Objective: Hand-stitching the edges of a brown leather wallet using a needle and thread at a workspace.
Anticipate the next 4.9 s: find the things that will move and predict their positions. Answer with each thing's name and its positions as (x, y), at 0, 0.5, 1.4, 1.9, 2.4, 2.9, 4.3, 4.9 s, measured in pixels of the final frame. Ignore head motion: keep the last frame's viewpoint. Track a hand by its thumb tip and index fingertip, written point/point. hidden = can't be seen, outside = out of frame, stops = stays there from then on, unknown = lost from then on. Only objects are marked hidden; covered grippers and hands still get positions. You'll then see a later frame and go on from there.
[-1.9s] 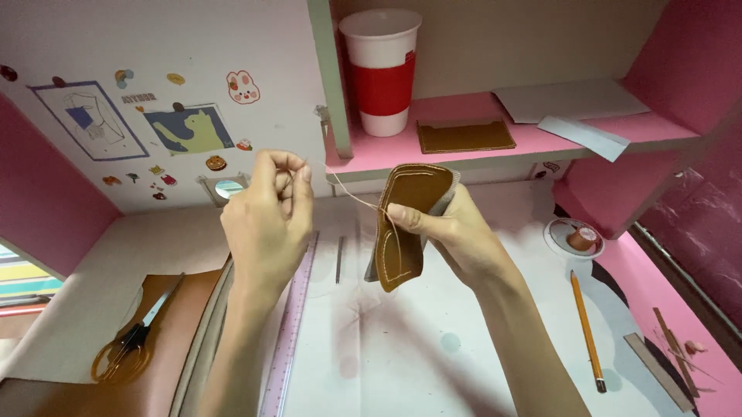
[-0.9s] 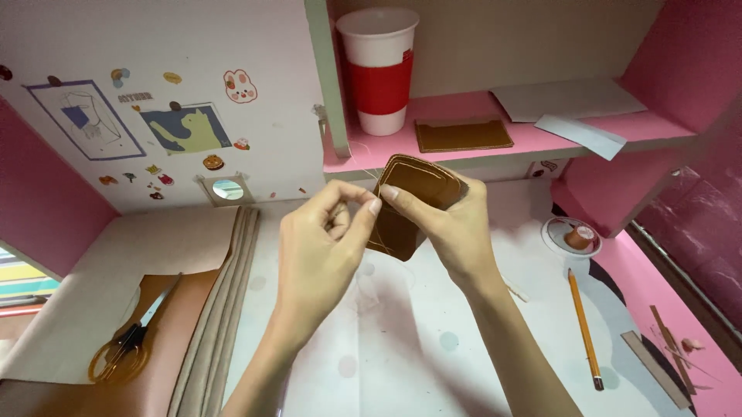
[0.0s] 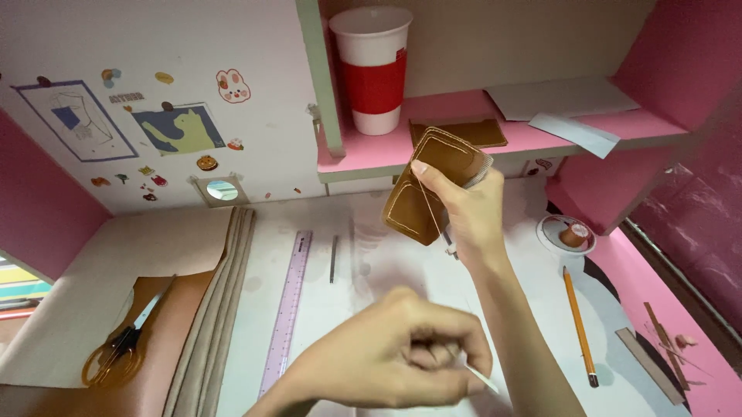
brown leather wallet: (435, 185) (416, 191) (409, 193) (417, 193) (414, 196) (411, 206) (443, 188) (416, 204)
sewing needle with thread: (481, 378) (359, 204) (373, 199) (375, 200) (373, 198) (240, 150) (229, 149) (398, 201)
left hand: (468, 379)/(464, 378) (346, 206)/(377, 193) (363, 207)/(375, 212) (369, 206)/(381, 213) (359, 187)/(370, 193) (251, 172)/(247, 151) (213, 145)/(216, 143) (390, 209)/(395, 209)
right hand: (416, 165)/(425, 157) (403, 173)/(410, 176) (384, 189)/(394, 173) (383, 193)/(380, 187) (381, 199)/(378, 191) (392, 195)/(392, 182) (450, 168)/(434, 161) (415, 181)/(400, 187)

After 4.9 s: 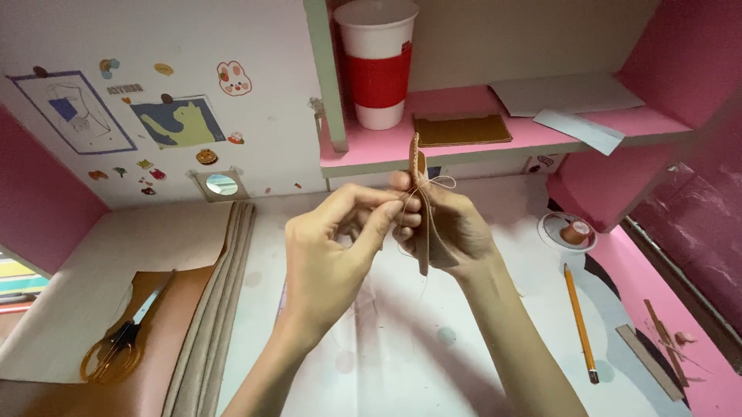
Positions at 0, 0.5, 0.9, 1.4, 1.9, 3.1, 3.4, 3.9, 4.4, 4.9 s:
brown leather wallet: (421, 202) (422, 201) (429, 201) (407, 213) (410, 212) (566, 137) (570, 134) (426, 178) (396, 204) (419, 197)
sewing needle with thread: (406, 198) (407, 198) (396, 201) (382, 205) (392, 197) (159, 165) (75, 181) (336, 174) (336, 190) (323, 193)
left hand: (398, 206)/(403, 207) (394, 207)/(399, 215) (388, 207)/(390, 218) (385, 199)/(361, 191) (386, 199)/(381, 198) (156, 165)/(160, 173) (70, 187)/(72, 193) (331, 183)/(337, 172) (378, 191)/(382, 192) (337, 194)/(337, 194)
right hand: (420, 178)/(405, 184) (416, 182)/(404, 185) (410, 185)/(420, 208) (383, 205)/(385, 208) (389, 199)/(391, 200) (558, 117)/(570, 117) (565, 119)/(576, 117) (425, 167)/(423, 154) (391, 187)/(383, 172) (406, 174)/(400, 174)

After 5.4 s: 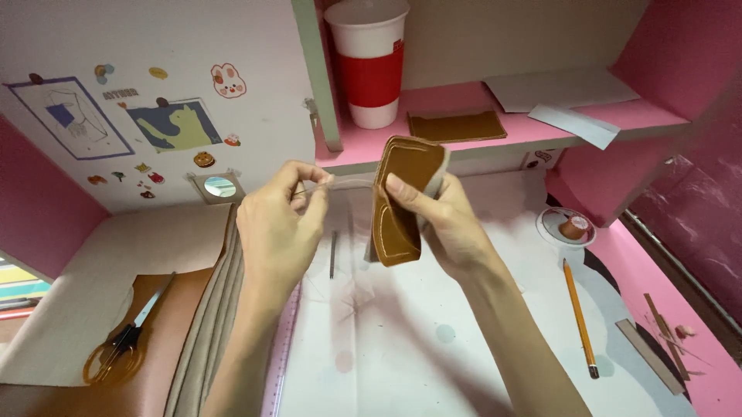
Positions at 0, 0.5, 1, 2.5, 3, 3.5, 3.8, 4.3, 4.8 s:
brown leather wallet: (405, 200) (407, 195) (429, 177) (425, 175) (417, 183) (413, 190) (416, 185) (422, 186) (423, 204)
sewing needle with thread: (308, 190) (371, 205) (416, 265) (358, 198) (377, 197) stops
left hand: (324, 188)/(324, 187) (383, 207)/(379, 207) (426, 264)/(412, 268) (337, 200)/(357, 195) (372, 205)/(376, 210) (366, 203)/(373, 210) (365, 204)/(377, 211) (368, 201)/(378, 207) (367, 199)/(378, 202)
right hand: (388, 184)/(383, 178) (369, 182)/(382, 171) (398, 163)/(412, 155) (402, 170)/(413, 148) (392, 177)/(404, 155) (385, 184)/(395, 164) (381, 185)/(388, 172) (387, 188)/(386, 180) (390, 192)/(391, 190)

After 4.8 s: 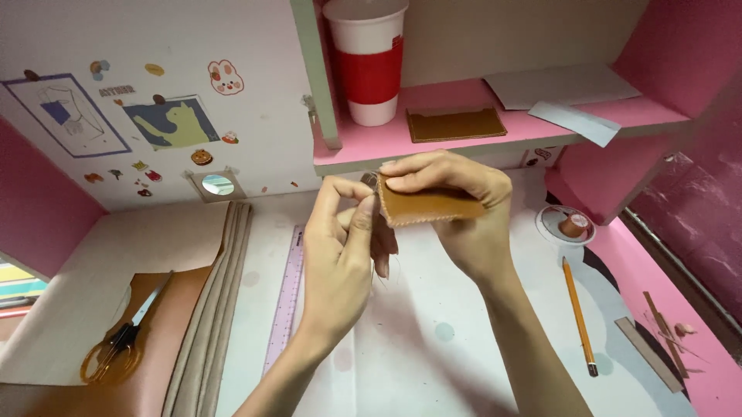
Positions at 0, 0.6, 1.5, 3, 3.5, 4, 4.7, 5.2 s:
brown leather wallet: (422, 203) (423, 207) (453, 164) (419, 175) (408, 184) (411, 189) (408, 192) (402, 195)
sewing needle with thread: (374, 193) (370, 180) (178, 138) (342, 181) (378, 184) (378, 184) (374, 189) (370, 188)
left hand: (365, 197)/(377, 201) (354, 183)/(368, 178) (164, 140)/(187, 142) (327, 168)/(337, 166) (370, 186)/(376, 180) (368, 188)/(376, 181) (364, 196)/(365, 179) (365, 187)/(360, 168)
right hand: (389, 190)/(390, 188) (395, 192)/(391, 194) (445, 156)/(442, 144) (412, 163)/(407, 161) (395, 173)/(400, 177) (395, 179)/(398, 179) (380, 193)/(386, 185) (368, 192)/(375, 182)

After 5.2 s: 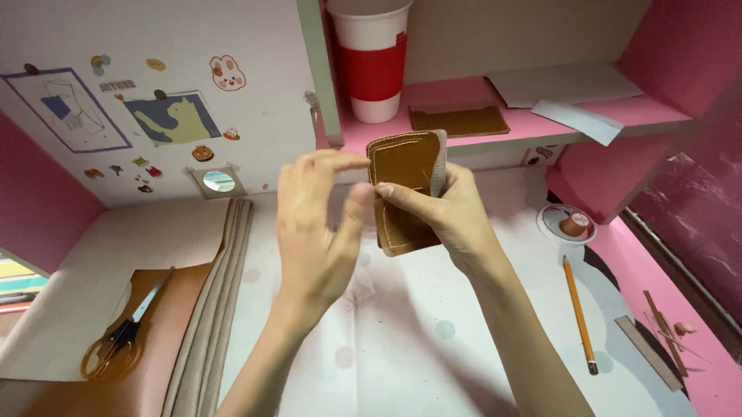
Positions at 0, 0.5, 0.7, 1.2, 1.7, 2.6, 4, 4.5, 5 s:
brown leather wallet: (407, 192) (418, 191) (409, 194) (422, 189) (539, 134) (430, 177) (425, 186) (415, 193) (491, 143)
sewing needle with thread: (376, 185) (391, 188) (383, 187) (306, 167) (125, 153) (363, 174) (324, 187) (378, 217) (450, 275)
left hand: (372, 184)/(366, 165) (392, 194)/(388, 176) (385, 191)/(387, 186) (306, 171)/(323, 178) (118, 145)/(120, 158) (349, 175)/(366, 170) (351, 191)/(354, 162) (376, 202)/(393, 203) (466, 285)/(464, 279)
right hand: (373, 190)/(380, 179) (381, 190)/(391, 174) (380, 195)/(388, 181) (396, 189)/(403, 178) (516, 122)/(528, 108) (392, 185)/(402, 174) (402, 177)/(402, 170) (385, 184)/(396, 178) (464, 118)/(486, 121)

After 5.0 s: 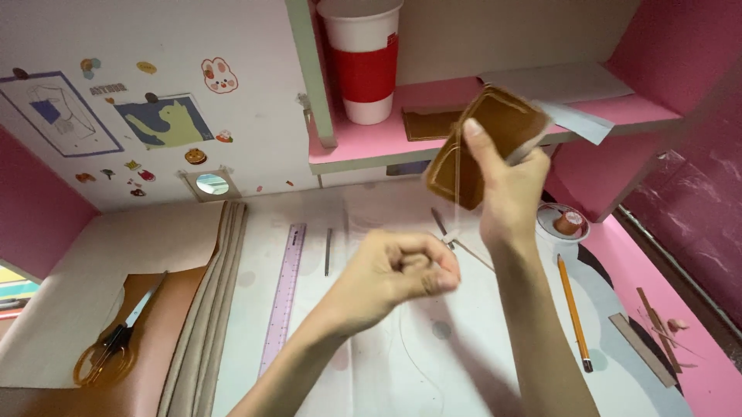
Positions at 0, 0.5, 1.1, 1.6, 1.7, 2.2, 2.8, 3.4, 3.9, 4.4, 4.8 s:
brown leather wallet: (482, 144) (488, 142) (435, 162) (420, 173) (420, 174) (412, 187) (398, 210) (499, 138) (587, 124) (469, 144) (418, 178)
sewing needle with thread: (443, 276) (445, 289) (370, 197) (376, 187) (376, 188) (367, 187) (337, 184) (103, 144) (45, 204) (223, 154) (368, 183)
left hand: (459, 285)/(457, 279) (447, 300)/(454, 286) (361, 198)/(373, 193) (368, 193)/(377, 194) (368, 192)/(377, 193) (361, 190)/(370, 190) (326, 170)/(346, 176) (105, 142)/(122, 151) (44, 204)/(56, 208) (207, 168)/(221, 151) (356, 186)/(363, 195)
right hand: (455, 119)/(478, 122) (461, 119)/(481, 119) (404, 159)/(420, 138) (388, 174)/(401, 147) (386, 174)/(399, 148) (373, 193)/(379, 183) (371, 203)/(377, 188) (481, 142)/(483, 138) (590, 112)/(583, 94) (466, 147)/(457, 145) (406, 174)/(400, 182)

